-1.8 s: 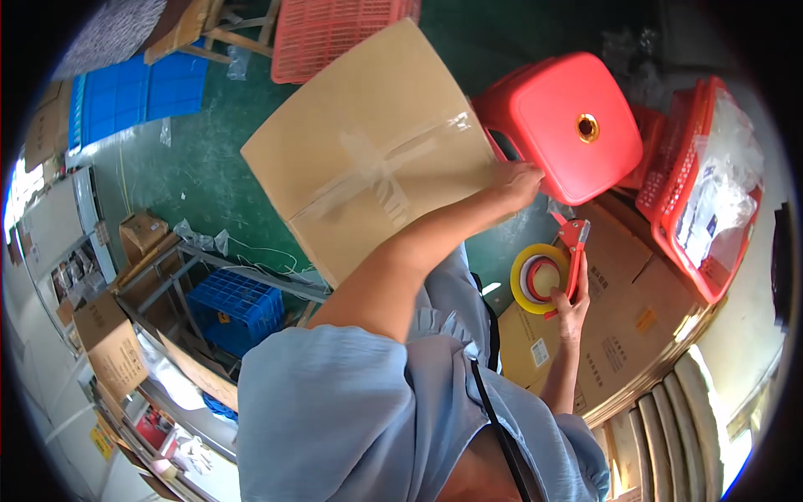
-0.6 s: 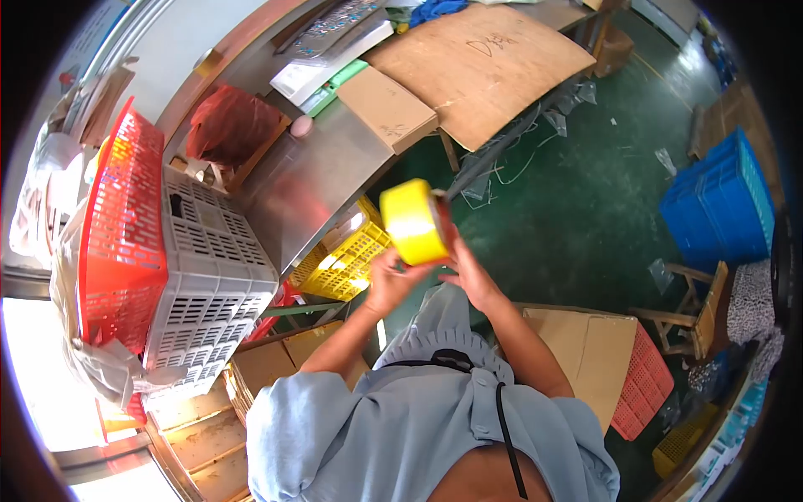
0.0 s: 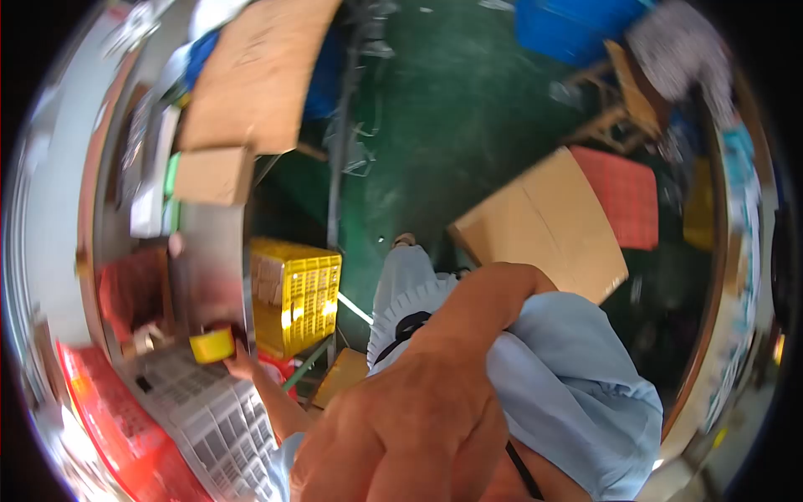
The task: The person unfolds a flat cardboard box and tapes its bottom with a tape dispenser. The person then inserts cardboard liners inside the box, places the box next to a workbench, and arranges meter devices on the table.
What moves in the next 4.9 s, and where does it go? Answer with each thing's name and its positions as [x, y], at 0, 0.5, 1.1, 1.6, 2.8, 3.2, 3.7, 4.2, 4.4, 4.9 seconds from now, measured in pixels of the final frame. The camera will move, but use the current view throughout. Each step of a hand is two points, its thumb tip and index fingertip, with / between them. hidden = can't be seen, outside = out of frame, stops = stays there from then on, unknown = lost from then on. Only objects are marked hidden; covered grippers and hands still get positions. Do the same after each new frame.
red tape dispenser with yellow tape: [216, 344] [232, 347] stops
large cardboard box: [546, 228] [546, 228] [540, 234] [467, 151] [493, 168] [529, 142] [654, 183] [664, 194] [647, 198] [639, 175]
left hand: [236, 338]/[224, 344] [331, 315]/[327, 307] [464, 199]/[455, 202] [501, 233]/[505, 200] [539, 153]/[533, 159] [647, 160]/[640, 162] [723, 279]/[714, 241] [667, 261]/[678, 258] [630, 286]/[646, 286] [610, 256]/[634, 251]
right hand: outside [561, 256]/[571, 240] [573, 305]/[567, 314] [549, 213]/[555, 219] [514, 250]/[548, 233] [564, 239]/[593, 228] [679, 280]/[681, 278] [667, 259]/[657, 239] [631, 294]/[625, 276] [647, 252]/[660, 223]

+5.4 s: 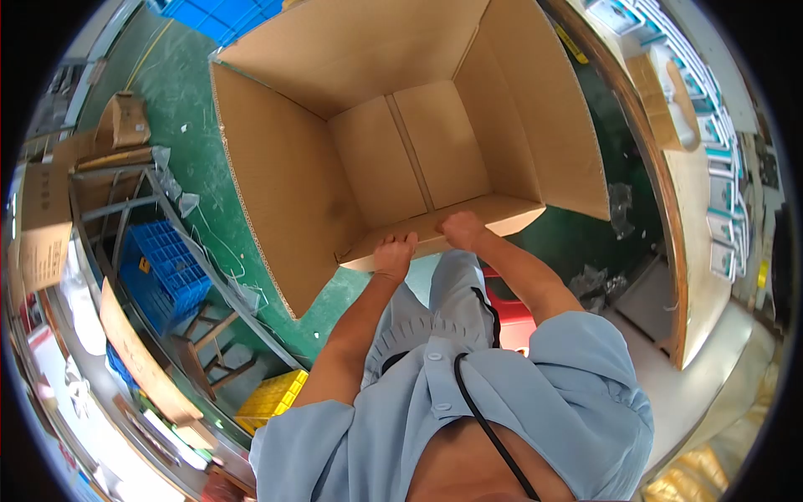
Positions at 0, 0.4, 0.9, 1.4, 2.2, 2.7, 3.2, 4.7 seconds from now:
large cardboard box: [404, 151] [422, 147] [421, 152] [429, 152] [414, 158] [411, 158] [410, 162] [466, 126]
left hand: [410, 259]/[408, 245] [296, 234]/[263, 214] [329, 212]/[318, 228] [353, 242]/[337, 229] [349, 257]/[335, 247] [261, 127]/[268, 137] [282, 106]/[243, 111] [399, 73]/[393, 56]
right hand: [451, 239]/[445, 236] [489, 246]/[484, 242] [493, 246]/[487, 242] [484, 185]/[470, 160] [505, 126]/[514, 104] [448, 19]/[447, 17] [425, 21]/[449, 25] [549, 73]/[552, 53]

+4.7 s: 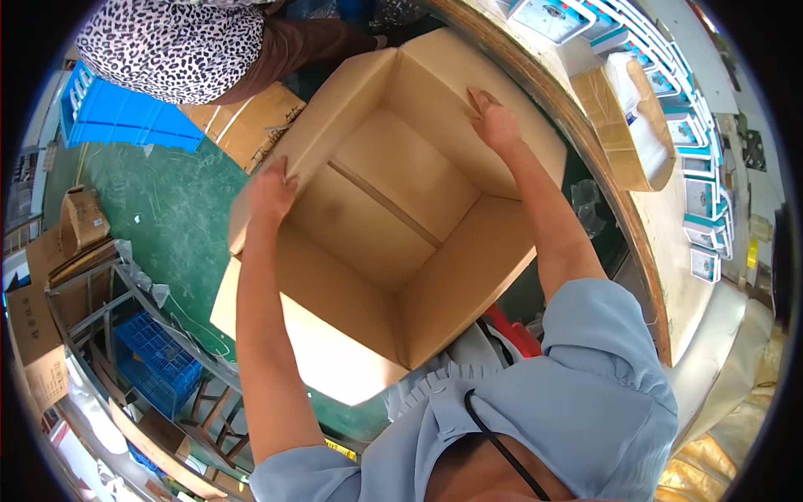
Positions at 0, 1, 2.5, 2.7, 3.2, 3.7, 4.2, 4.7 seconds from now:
large cardboard box: [386, 211] [406, 219] [402, 191] stops
teal and white meter: hidden hidden [702, 104] [694, 96] [675, 79] [655, 63] [661, 55] [737, 162]
teal and white meter: hidden hidden [707, 93] [699, 85] [678, 65] [657, 47] [662, 38] [736, 143]
teal and white meter: hidden hidden [653, 56] [653, 56] [653, 56] [653, 56] [630, 49] [689, 71]
teal and white meter: hidden hidden [654, 41] [654, 41] [654, 41] [654, 41] [631, 34] [690, 57]
left hand: [292, 186]/[282, 164] [380, 256]/[363, 233] [629, 166]/[594, 122] [638, 138]/[599, 100] [634, 136]/[599, 108] [683, 98]/[688, 72] [638, 61]/[641, 32] [692, 74]/[703, 51]
right hand: [471, 126]/[472, 96] [497, 284]/[491, 280] [675, 96]/[684, 74] [662, 86]/[667, 68] [685, 133]/[687, 101] [664, 77]/[670, 45] [673, 67]/[678, 40] [747, 181]/[762, 160]

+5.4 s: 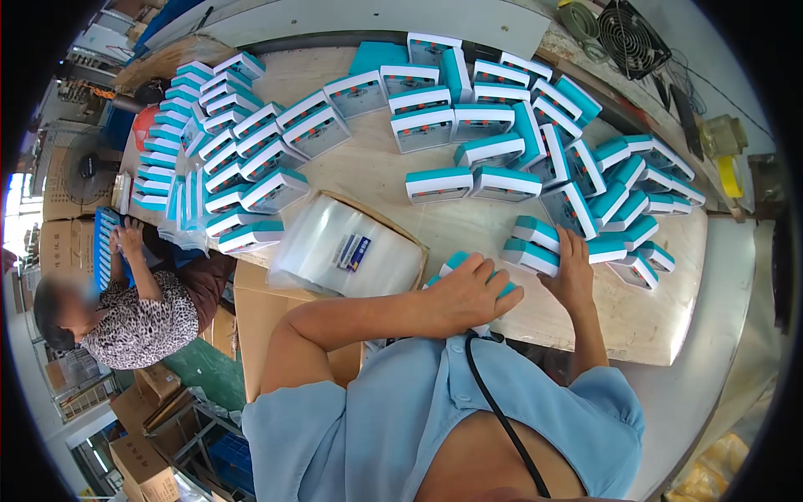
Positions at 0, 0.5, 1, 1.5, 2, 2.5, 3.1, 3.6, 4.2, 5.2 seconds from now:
cardboard tray of clear plastic bags: [351, 251] [351, 251] [351, 251] [351, 251] [351, 251] [351, 251] [351, 251] [351, 251] [351, 247] [337, 223]
teal and white meter: [531, 257] [528, 258] [528, 258] [528, 258] [528, 258] [528, 258] [528, 258] [529, 261] [554, 271] [554, 271]
teal and white meter: [537, 233] [537, 234] [537, 234] [537, 234] [537, 234] [537, 234] [537, 234] [540, 228] [552, 240] [552, 240]
teal and white meter: [454, 301] [466, 284] [466, 284] [466, 284] [466, 284] [466, 284] [466, 284] [466, 284] [458, 290] [472, 294]
teal and white meter: [483, 279] [484, 263] [484, 263] [484, 263] [484, 263] [484, 263] [484, 263] [484, 263] [477, 264] [495, 262]
teal and white meter: [378, 58] [378, 58] [382, 57] [370, 56] [375, 46] [700, 233] [598, 279] [607, 284] stops
teal and white meter: [317, 133] [317, 133] [317, 133] [317, 133] [317, 133] [329, 139] [514, 242] [506, 224] [490, 234] [490, 234]
teal and white meter: [302, 110] [302, 110] [302, 110] [302, 110] [302, 110] [319, 117] [523, 204] [512, 191] [492, 201] [492, 201]
left hand: [489, 297]/[517, 283] [432, 126]/[431, 97] [379, 60]/[361, 64] [359, 48]/[353, 57] [314, 123]/[294, 72] [311, 144]/[313, 95] [492, 249]/[536, 194] [497, 229]/[539, 187] [410, 295]/[400, 277] [376, 271]/[363, 251]
right hand: [544, 274]/[561, 225] [523, 131]/[516, 110] [399, 60]/[400, 66] [396, 63]/[383, 53] [411, 50]/[395, 20] [698, 254]/[718, 252] [604, 296]/[616, 274] [542, 277]/[548, 244] [481, 325]/[470, 294] [501, 320]/[489, 304]

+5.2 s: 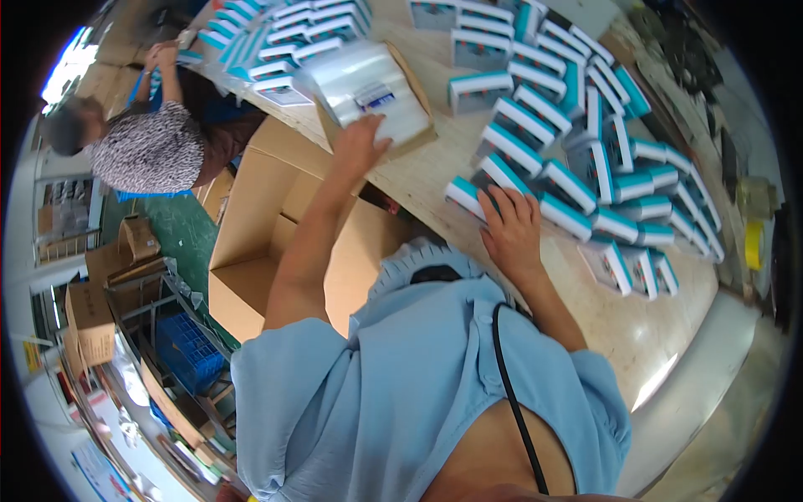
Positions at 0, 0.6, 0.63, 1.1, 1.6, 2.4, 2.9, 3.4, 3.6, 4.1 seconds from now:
red plastic stool: hidden [355, 356] [355, 356] [379, 377] [393, 361] [410, 260] hidden hidden hidden hidden
left hand: [387, 140]/[383, 116] [390, 304]/[389, 304] [391, 307]/[391, 305] [415, 362]/[414, 357] [404, 355]/[397, 354] [460, 257]/[460, 255] [490, 243]/[492, 238] [475, 246]/[475, 238] [468, 266]/[470, 255] [455, 283]/[457, 275]
right hand: [491, 228]/[484, 197] [457, 266]/[443, 250] [457, 267]/[444, 253] [458, 275]/[449, 269] [471, 273]/[461, 268] [462, 286]/[455, 278] [457, 269]/[452, 262] [462, 279]/[464, 271] [465, 286]/[465, 276] [504, 338]/[510, 332]

